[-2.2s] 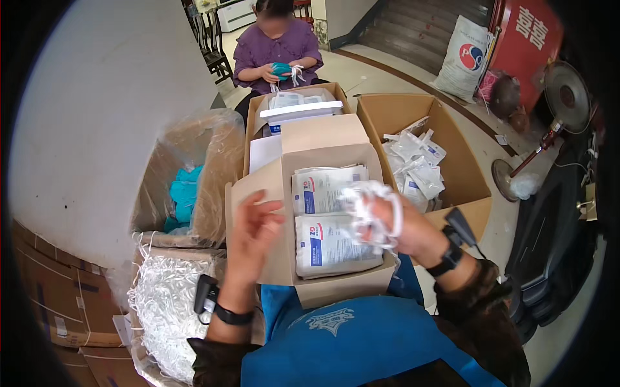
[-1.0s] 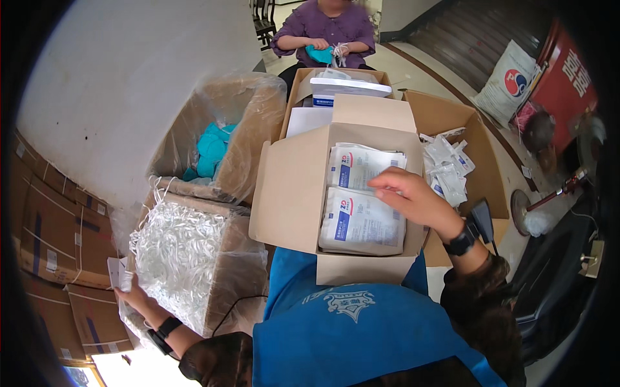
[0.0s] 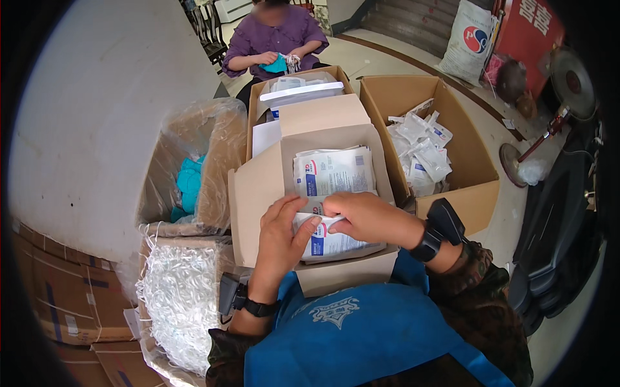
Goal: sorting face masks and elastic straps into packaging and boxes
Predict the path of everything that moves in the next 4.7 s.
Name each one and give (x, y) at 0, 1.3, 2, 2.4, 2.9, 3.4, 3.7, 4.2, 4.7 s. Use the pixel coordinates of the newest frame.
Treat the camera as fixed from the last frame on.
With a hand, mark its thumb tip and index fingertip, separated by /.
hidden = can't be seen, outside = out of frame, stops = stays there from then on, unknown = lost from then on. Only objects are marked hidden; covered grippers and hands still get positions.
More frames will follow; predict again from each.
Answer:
white printed mask packet: (331, 239) (337, 236) (337, 240) (335, 242) (334, 243) (333, 240) (337, 248) (352, 256) (313, 253)
left hand: (308, 219)/(302, 200) (282, 292)/(280, 290) (283, 290)/(281, 290) (281, 292)/(280, 292) (279, 296)/(278, 296) (260, 322)/(259, 322) (268, 265)/(261, 242) (310, 224)/(311, 235) (283, 199)/(288, 219)
right hand: (335, 233)/(333, 216) (329, 235)/(332, 223) (331, 241)/(332, 227) (329, 241)/(333, 230) (327, 242)/(332, 231) (331, 235)/(335, 227) (332, 237)/(337, 228) (325, 240)/(330, 232) (331, 295)/(330, 289)

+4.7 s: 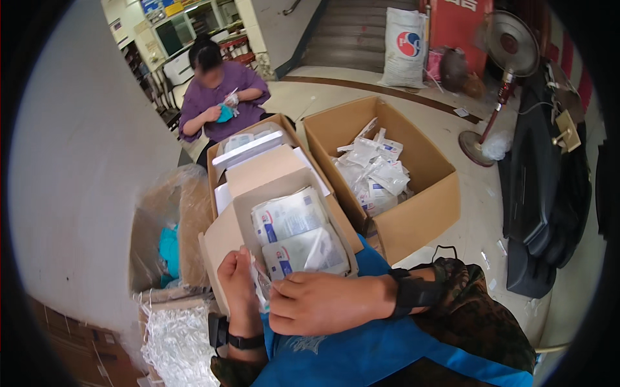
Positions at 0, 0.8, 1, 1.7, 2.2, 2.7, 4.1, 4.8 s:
white printed mask packet: (263, 286) (306, 298) (307, 282) (299, 270) (329, 268) hidden hidden hidden
white printed mask packet: (304, 255) (304, 255) (304, 255) (297, 256) (292, 256) (327, 267) (325, 310) (338, 244)
bunch of teal face masks: hidden hidden (280, 274) (261, 260) (208, 296) (254, 317) (274, 340) (191, 293)
left hand: (244, 248)/(252, 264) (294, 291)/(300, 273) (284, 285)/(286, 275) (230, 280)/(233, 276) (174, 301)/(171, 293) (249, 273)/(243, 262) (285, 310)/(288, 289) (168, 309)/(164, 299)
right hand: (294, 319)/(290, 314) (295, 273)/(290, 270) (296, 266)/(291, 261) (291, 238)/(293, 233) (294, 251)/(295, 241) (284, 257)/(286, 250) (302, 296)/(291, 293) (304, 217)/(305, 212)

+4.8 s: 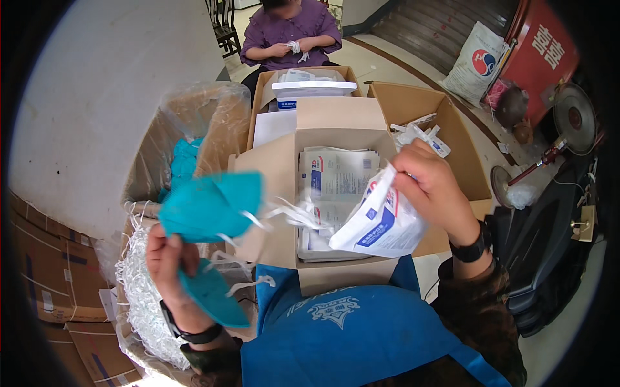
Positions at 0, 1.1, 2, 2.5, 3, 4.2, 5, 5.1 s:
white printed mask packet: (327, 232) (383, 276) (392, 286) (374, 288) (365, 268) hidden hidden hidden
white printed mask packet: hidden hidden (362, 229) (362, 229) hidden (357, 241) (386, 277) (377, 278)
bunch of teal face masks: (211, 227) (313, 287) (280, 266) (302, 303) (286, 273) (156, 270) (320, 286) (321, 287)
left hand: (174, 241)/(172, 226) (329, 243)/(338, 229) (290, 210)/(283, 206) (322, 267)/(336, 246) (294, 248)/(294, 220) (91, 233)/(107, 252) (342, 231)/(334, 237) (338, 225)/(332, 237)
right hand: (389, 182)/(392, 177) (363, 240)/(361, 229) (401, 277)/(394, 270) (375, 257)/(368, 252) (369, 244)/(370, 236) (336, 225)/(334, 211) (362, 247)/(366, 238) (363, 251)/(366, 245)

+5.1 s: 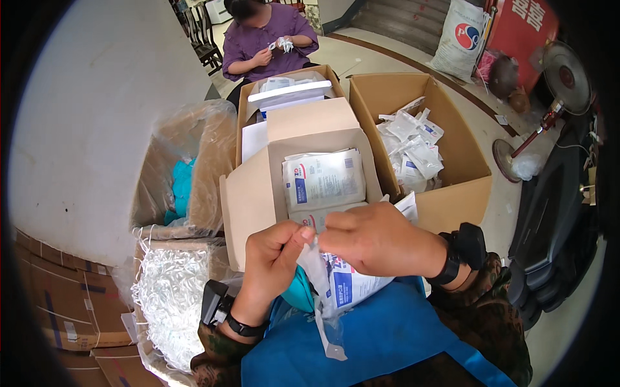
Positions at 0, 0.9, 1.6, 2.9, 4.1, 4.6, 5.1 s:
white printed mask packet: (353, 277) (361, 275) (341, 270) hidden hidden hidden hidden
white printed mask packet: hidden (312, 220) hidden (351, 259) (349, 226) (355, 222) (371, 254)
bunch of teal face masks: (299, 289) (267, 287) (282, 290) (253, 286) (277, 261) (301, 308) (288, 276)
left hand: (309, 229)/(307, 240) (265, 222)/(275, 236) (292, 242)/(292, 220) (251, 223)/(253, 237) (277, 189)/(275, 205) (317, 272)/(325, 253) (286, 264)/(290, 250)
right hand: (336, 252)/(336, 245) (338, 243)/(340, 227) (325, 240)/(323, 230) (334, 230)/(338, 219) (346, 304)/(344, 301) (363, 273)/(352, 265) (374, 232)/(373, 225)

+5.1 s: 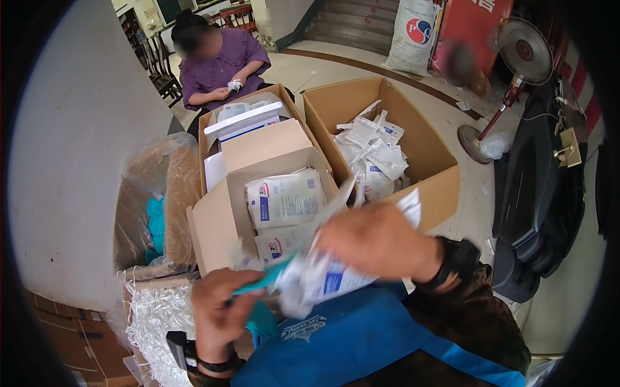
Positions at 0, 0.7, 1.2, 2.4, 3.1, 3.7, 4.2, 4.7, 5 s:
white printed mask packet: (334, 271) (390, 157) hidden hidden hidden hidden hidden hidden hidden
bunch of teal face masks: (260, 302) (241, 242) (247, 260) (216, 233) (136, 233) (283, 327) (285, 323) (245, 317) (236, 319)
left hand: (256, 290)/(256, 278) (216, 245)/(220, 237) (205, 227)/(220, 224) (217, 264)/(215, 220) (131, 266)/(158, 231) (259, 328)/(264, 303) (249, 334)/(264, 299) (225, 326)/(222, 303) (220, 327)/(211, 309)
right hand: (332, 250)/(330, 243) (404, 134)/(409, 122) (275, 241)/(265, 229) (255, 247)/(220, 180) (272, 283)/(267, 286) (298, 275)/(297, 266) (314, 284)/(307, 278) (362, 293)/(364, 283) (402, 309)/(411, 292)

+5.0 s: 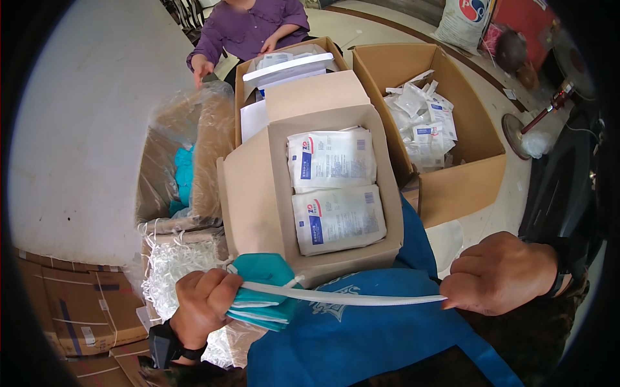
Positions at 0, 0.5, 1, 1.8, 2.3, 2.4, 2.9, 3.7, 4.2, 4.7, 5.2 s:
bunch of teal face masks: (263, 290) (308, 295) (264, 265) (300, 275) (322, 290) (327, 292) (214, 235) (199, 168) (187, 170) (194, 226) (328, 294)
left hand: (244, 297)/(237, 278) (269, 295)/(279, 282) (245, 274)/(242, 255) (274, 281)/(288, 272) (302, 294)/(318, 295) (305, 293)/(321, 294) (201, 251)/(194, 230) (188, 187)/(207, 188) (185, 185)/(200, 184) (167, 227)/(171, 194) (302, 305)/(303, 259)
right hand: (448, 307)/(462, 290) (398, 288)/(396, 284) (421, 291)/(426, 278) (420, 201)/(415, 216) (345, 249)/(330, 246) (348, 257)/(335, 253) (456, 265)/(456, 263) (308, 217)/(294, 252) (314, 265)/(302, 277) (336, 241)/(331, 249) (352, 268)/(350, 264)

